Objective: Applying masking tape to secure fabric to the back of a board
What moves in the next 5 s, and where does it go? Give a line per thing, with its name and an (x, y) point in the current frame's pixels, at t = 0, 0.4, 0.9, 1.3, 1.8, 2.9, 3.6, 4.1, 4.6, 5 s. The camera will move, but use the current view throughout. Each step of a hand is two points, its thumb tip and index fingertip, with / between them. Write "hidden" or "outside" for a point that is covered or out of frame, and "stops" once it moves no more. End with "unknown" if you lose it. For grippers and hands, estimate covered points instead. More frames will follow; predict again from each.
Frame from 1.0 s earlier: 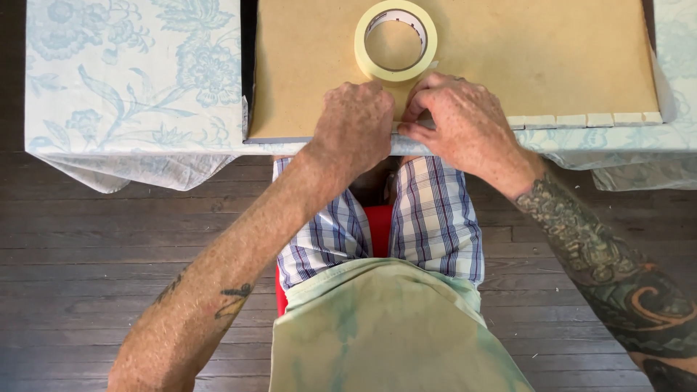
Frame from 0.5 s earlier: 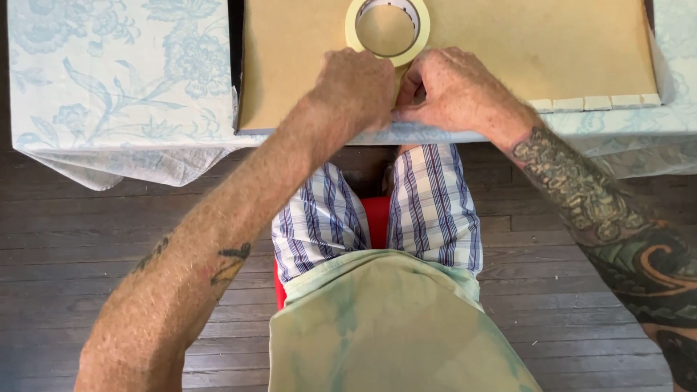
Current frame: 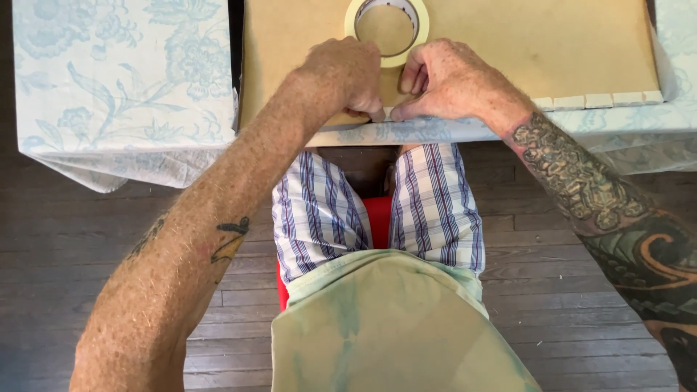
roll of masking tape: (387, 26) (387, 26) (387, 26) (387, 26) (387, 26) (387, 26) (387, 25) (372, 22) (376, 26) (373, 19)
short strip of masking tape: hidden hidden hidden hidden hidden hidden hidden (423, 58) (441, 54) (434, 46)
left hand: (374, 126)/(360, 100) (377, 128)/(348, 113) (371, 125)/(347, 115) (373, 126)/(347, 115) (374, 126)/(347, 115) (368, 124)/(347, 117) (393, 78)/(397, 56) (401, 61)/(416, 43) (419, 52)/(421, 45) (417, 33)/(416, 37)
right hand: (393, 121)/(405, 95) (394, 120)/(404, 100) (408, 116)/(408, 118) (405, 106)/(405, 109) (399, 106)/(403, 108) (383, 125)/(391, 130) (417, 70)/(433, 34) (436, 64)/(440, 45) (427, 57)/(434, 47) (427, 46)/(426, 41)

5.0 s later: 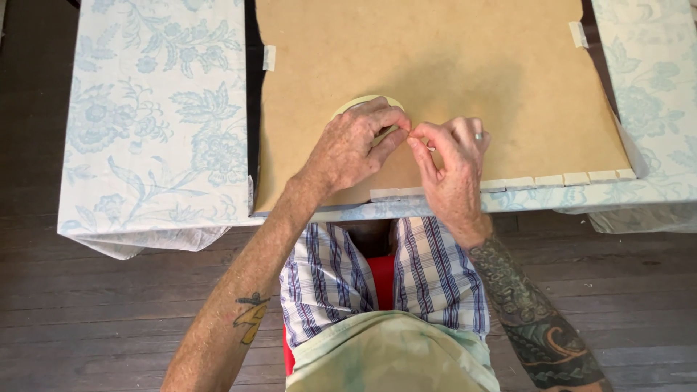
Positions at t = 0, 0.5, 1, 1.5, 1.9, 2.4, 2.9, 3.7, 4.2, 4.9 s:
short strip of masking tape: (420, 143) (395, 202) (366, 224) (357, 214) (356, 211) (356, 210) stops
left hand: (404, 133)/(404, 136) (401, 136)/(421, 100) (360, 242)/(362, 210) (351, 222)/(353, 222) (349, 221)/(352, 220) (351, 221)/(350, 216) (352, 220)/(352, 218) (350, 217)/(350, 214) (351, 215)/(349, 213) (351, 203)/(349, 193)
right hand: (414, 141)/(413, 138) (398, 209)/(397, 201) (371, 231)/(366, 198) (369, 220)/(367, 217) (370, 214)/(365, 212) (369, 213)/(366, 210) (371, 213)/(366, 210) (369, 210)/(366, 200) (365, 205)/(363, 195) (365, 197)/(365, 198)

